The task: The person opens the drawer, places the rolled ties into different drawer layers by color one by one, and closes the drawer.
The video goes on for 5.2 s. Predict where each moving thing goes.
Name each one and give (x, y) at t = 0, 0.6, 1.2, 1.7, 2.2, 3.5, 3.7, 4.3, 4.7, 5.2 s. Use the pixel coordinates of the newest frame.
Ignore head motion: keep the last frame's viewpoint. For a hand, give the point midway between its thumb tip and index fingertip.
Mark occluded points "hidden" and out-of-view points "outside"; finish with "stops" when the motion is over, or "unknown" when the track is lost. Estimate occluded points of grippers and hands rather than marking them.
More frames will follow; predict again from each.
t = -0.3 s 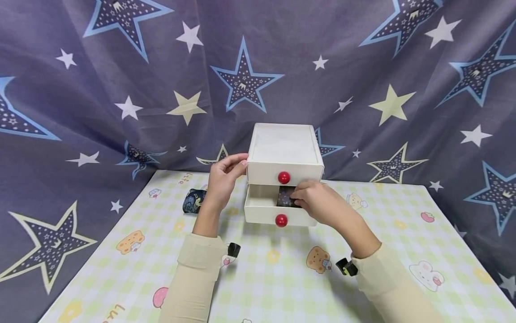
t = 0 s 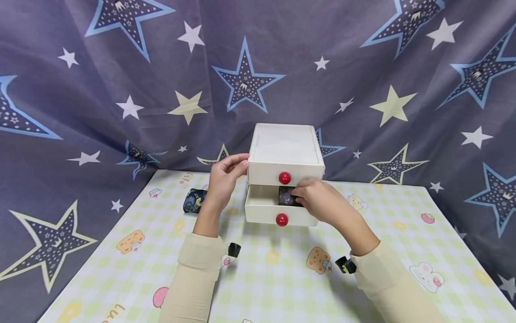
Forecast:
right hand: (287, 199) (286, 196) (280, 204) (273, 220) (271, 224) (271, 218) (272, 216) (271, 214) (273, 211) (272, 208)

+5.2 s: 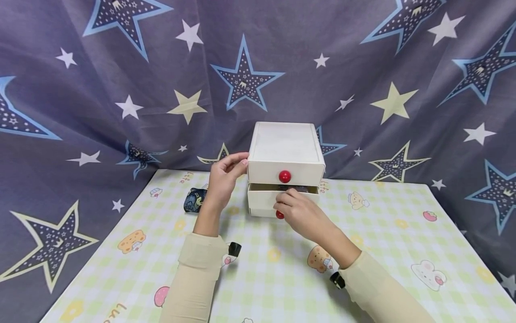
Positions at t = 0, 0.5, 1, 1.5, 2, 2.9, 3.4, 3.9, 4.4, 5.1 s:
right hand: (272, 207) (272, 205) (273, 201) (273, 199) (272, 200) (282, 184) (303, 165) (315, 162) stops

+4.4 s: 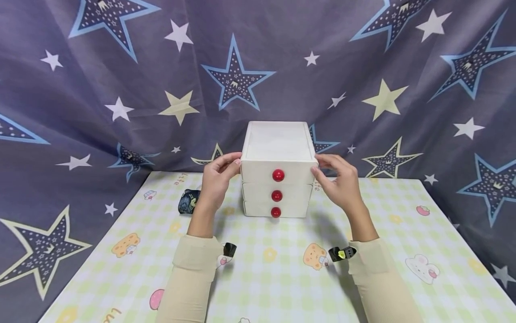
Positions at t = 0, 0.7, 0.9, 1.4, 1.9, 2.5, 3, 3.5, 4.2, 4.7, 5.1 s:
left hand: (235, 158) (231, 155) (233, 157) (242, 184) (249, 210) (262, 219) (268, 220) (270, 219) stops

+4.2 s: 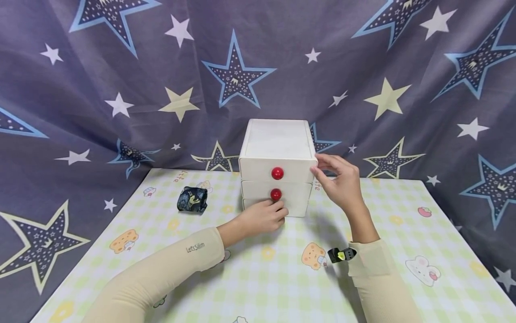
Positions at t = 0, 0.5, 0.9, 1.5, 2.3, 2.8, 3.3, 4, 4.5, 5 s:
white drawer with red knob: (275, 208) (275, 208) (275, 209) (276, 213) (275, 218) (275, 223) (275, 225) stops
left hand: (272, 216) (272, 215) (273, 217) (272, 221) (271, 229) (272, 234) (273, 238) (273, 239) (273, 240) (273, 243)

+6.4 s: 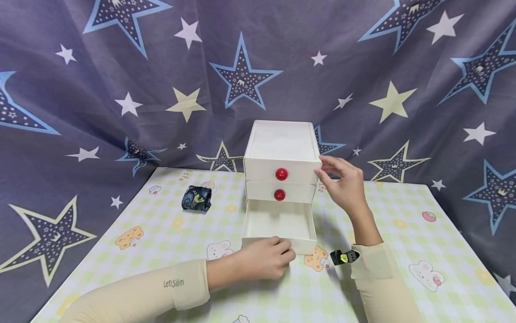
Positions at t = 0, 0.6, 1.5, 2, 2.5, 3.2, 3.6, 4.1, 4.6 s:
left hand: (277, 256) (276, 260) (276, 263) (278, 265) (278, 254) (248, 214) (225, 197) (204, 193) (201, 200)

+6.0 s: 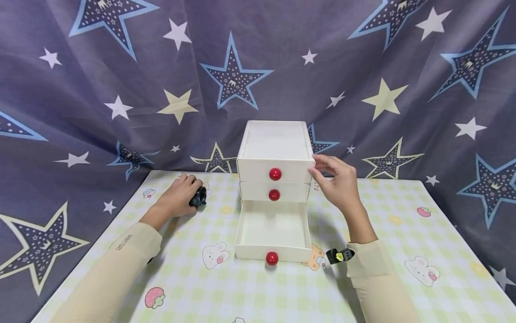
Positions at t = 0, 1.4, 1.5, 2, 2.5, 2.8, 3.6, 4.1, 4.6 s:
rolled dark blue patterned tie: (196, 196) (207, 200) (209, 200) (219, 203) (235, 208) (244, 210) (261, 221) (268, 223) (272, 223)
left hand: (193, 195) (204, 199) (205, 200) (214, 202) (229, 206) (237, 207) (255, 219) (261, 221) (264, 220)

